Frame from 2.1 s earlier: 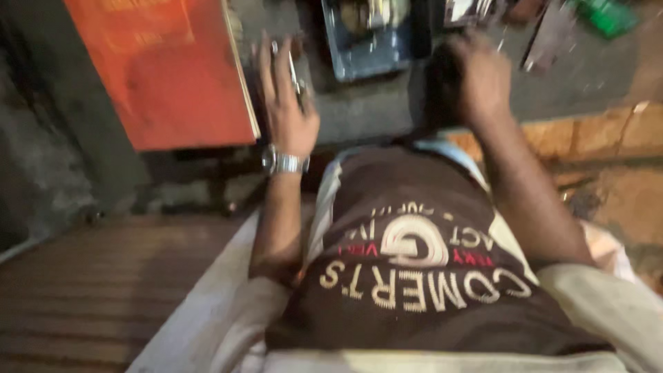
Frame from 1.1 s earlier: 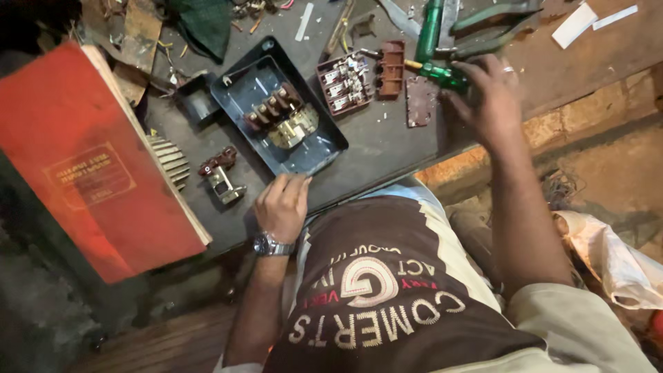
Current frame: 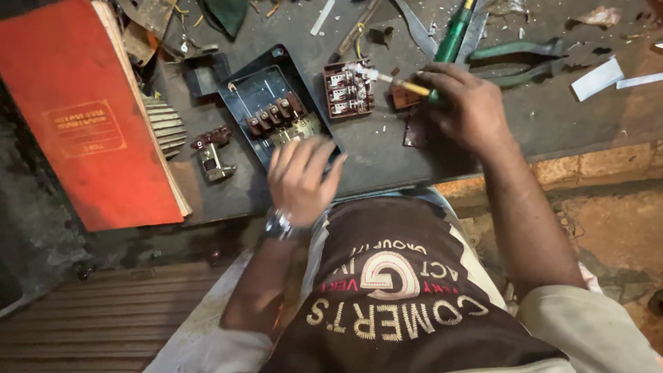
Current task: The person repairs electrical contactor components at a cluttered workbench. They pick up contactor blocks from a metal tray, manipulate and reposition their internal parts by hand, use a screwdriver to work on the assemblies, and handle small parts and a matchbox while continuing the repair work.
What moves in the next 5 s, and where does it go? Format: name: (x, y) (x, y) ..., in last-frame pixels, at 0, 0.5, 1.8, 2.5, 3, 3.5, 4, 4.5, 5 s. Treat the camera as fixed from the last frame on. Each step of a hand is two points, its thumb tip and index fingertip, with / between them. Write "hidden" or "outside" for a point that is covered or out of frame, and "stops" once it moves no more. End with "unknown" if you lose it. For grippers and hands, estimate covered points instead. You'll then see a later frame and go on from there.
green-handled screwdriver with yellow sleeve: (416, 89) (488, 102) (471, 62) stops
brown contactor block with yellow wire: (349, 88) (353, 84) (348, 108) (318, 118) (340, 122) (332, 123) (305, 124) (312, 125) (328, 118)
brown ribbed plastic cover: (405, 95) (476, 109) hidden (456, 119) stops
left hand: (341, 157)/(330, 144) (350, 108)/(347, 42) (281, 84)/(358, 69) (278, 106)/(317, 68) (309, 122)/(334, 68) (300, 121)/(325, 71) (275, 110)/(302, 75) (283, 107)/(318, 80) (292, 103)/(327, 67)
right hand: (430, 112)/(424, 73) (471, 130)/(489, 107) (381, 109)/(373, 78) (387, 104)/(387, 94) (367, 138)/(373, 123) (355, 135)/(362, 126) (331, 140)/(334, 127) (335, 149)/(336, 139) (358, 132)/(367, 123)

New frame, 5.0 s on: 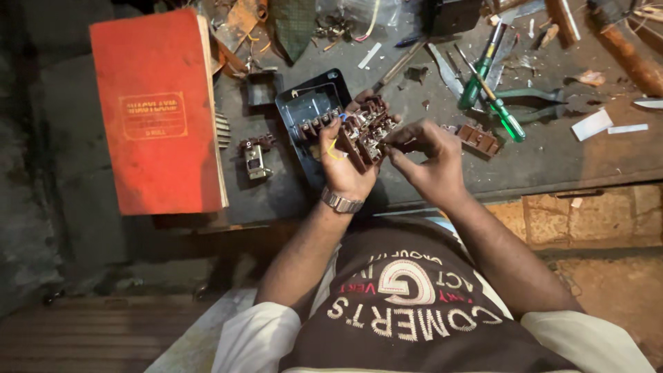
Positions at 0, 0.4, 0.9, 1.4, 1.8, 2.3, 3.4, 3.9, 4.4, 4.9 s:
brown contactor block with yellow wire: (369, 133) (369, 130) (365, 127) (366, 130) (365, 128) (367, 131) (352, 137) (359, 143) (375, 150) (375, 151)
left hand: (335, 120)/(368, 94) (338, 121)/(369, 93) (334, 117)/(363, 88) (337, 118)/(367, 91) (336, 117)/(365, 91) (338, 121)/(366, 94) (324, 131)/(345, 101) (325, 130)/(356, 106) (350, 140)/(375, 111) (357, 143)/(379, 112)
right hand: (390, 151)/(399, 143) (390, 150)/(392, 143) (387, 148)/(390, 138) (387, 148)/(393, 140) (386, 149)/(393, 138) (383, 148)/(391, 141) (369, 153)/(376, 145) (424, 116)/(428, 109) (395, 135)/(403, 131) (396, 140)/(401, 132)

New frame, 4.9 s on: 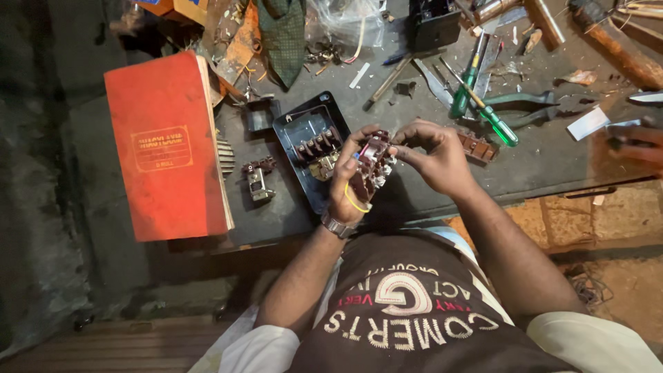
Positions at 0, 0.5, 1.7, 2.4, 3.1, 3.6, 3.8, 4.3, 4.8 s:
brown contactor block with yellow wire: (372, 165) (370, 165) (373, 165) (367, 159) (359, 152) (369, 137) stops
left hand: (352, 159)/(373, 127) (350, 163)/(369, 129) (357, 160)/(373, 126) (346, 154)/(365, 123) (325, 138)/(358, 115) (342, 133)/(370, 111) (346, 132)/(371, 108) (359, 134)/(369, 108) (357, 139)/(368, 113)
right hand: (392, 153)/(396, 144) (393, 151)/(395, 144) (395, 140)/(397, 139) (401, 133)/(401, 133) (430, 145)/(425, 137) (376, 171)/(376, 159) (374, 164)/(376, 153) (381, 161)/(386, 144) (378, 159)/(382, 153)

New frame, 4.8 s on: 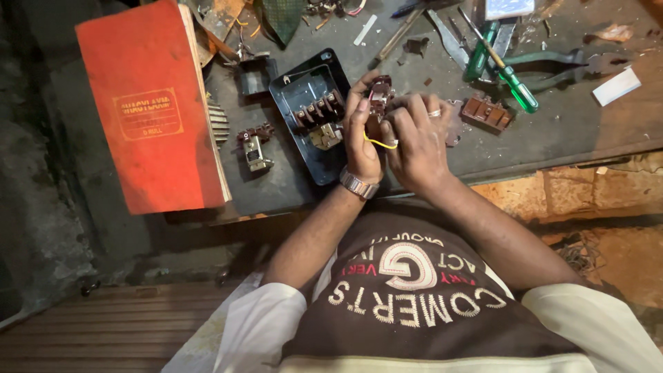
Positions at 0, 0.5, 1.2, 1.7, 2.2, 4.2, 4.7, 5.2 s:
brown contactor block with yellow wire: (379, 105) (364, 109) (364, 114) (365, 113) (336, 108) hidden (353, 31) (353, 31)
brown ribbed plastic cover: (486, 114) (486, 114) (486, 114) (486, 114) hidden (475, 113) (456, 90) hidden
flat mottled brown plate: (454, 122) (454, 122) (454, 122) (454, 122) hidden (471, 124) (438, 99) (412, 59)
left hand: (361, 103)/(374, 75) (341, 109)/(357, 79) (342, 110)/(358, 80) (349, 114)/(356, 79) (319, 120)/(333, 71) unknown
right hand: (384, 126)/(389, 119) (366, 134)/(373, 119) (372, 143)/(378, 124) (368, 141)/(375, 132) (433, 112)/(444, 103) (475, 117)/(484, 98) (444, 103)/(451, 77) unknown

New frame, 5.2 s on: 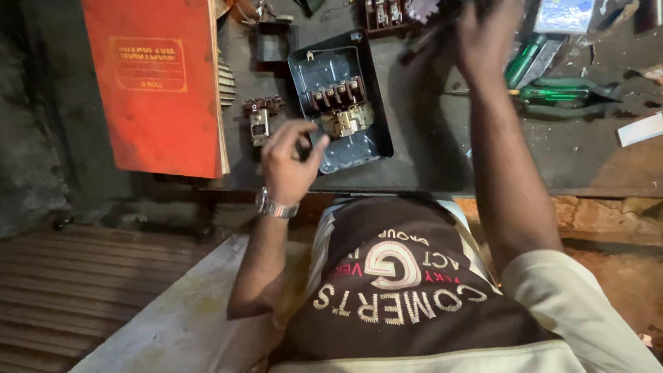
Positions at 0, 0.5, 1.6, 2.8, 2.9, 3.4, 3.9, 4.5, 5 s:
green-handled screwdriver with yellow sleeve: (515, 92) (515, 92) (458, 173) (537, 145) stops
flat mottled brown plate: (442, 54) (426, 10) hidden hidden hidden hidden hidden hidden hidden
blue metal tray with contact assembly: (340, 104) (340, 104) (365, 112) (361, 106) stops
left hand: (329, 136)/(318, 127) (338, 172)/(335, 168) (377, 159)/(374, 125) (397, 149)/(396, 141) (394, 151)/(395, 143) (389, 157)/(397, 144) (374, 170)/(371, 163) (374, 173)/(376, 152) (384, 171)/(386, 153)

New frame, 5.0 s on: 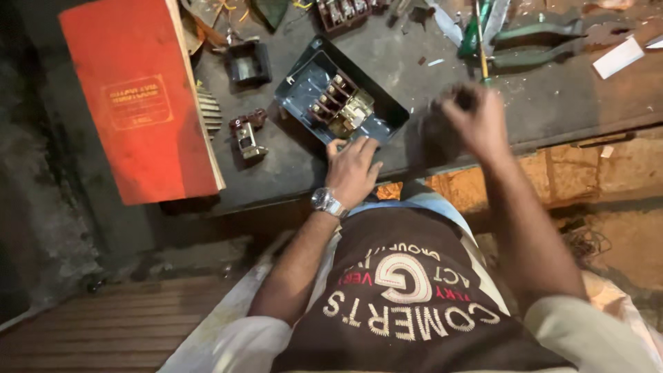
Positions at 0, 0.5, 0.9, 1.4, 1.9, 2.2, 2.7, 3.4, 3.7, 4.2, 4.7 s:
green-handled screwdriver with yellow sleeve: (485, 75) (485, 75) (507, 73) (453, 194) (415, 167) (410, 167) (407, 167) (400, 159) (406, 168) stops
blue metal tray with contact assembly: (342, 102) (343, 103) (334, 105) (337, 123) (342, 130) stops
left hand: (379, 164)/(377, 146) (379, 158)/(377, 150) (370, 156)/(378, 139) (365, 179)/(369, 170) (326, 131)/(315, 119) (333, 120)/(330, 104) (332, 108)/(333, 96) (331, 107)/(333, 100) (330, 109)/(333, 101) (329, 108)/(331, 101) (326, 109)/(327, 103)
right hand: (433, 101)/(437, 98) (479, 44)/(482, 27) (476, 100)/(494, 73) (446, 215)/(447, 199) (404, 189)/(409, 174) (399, 186)/(402, 173) (401, 183)/(399, 174) (394, 187)/(393, 169) (404, 170)/(403, 167) (402, 174)/(402, 172) (405, 170)/(398, 190)

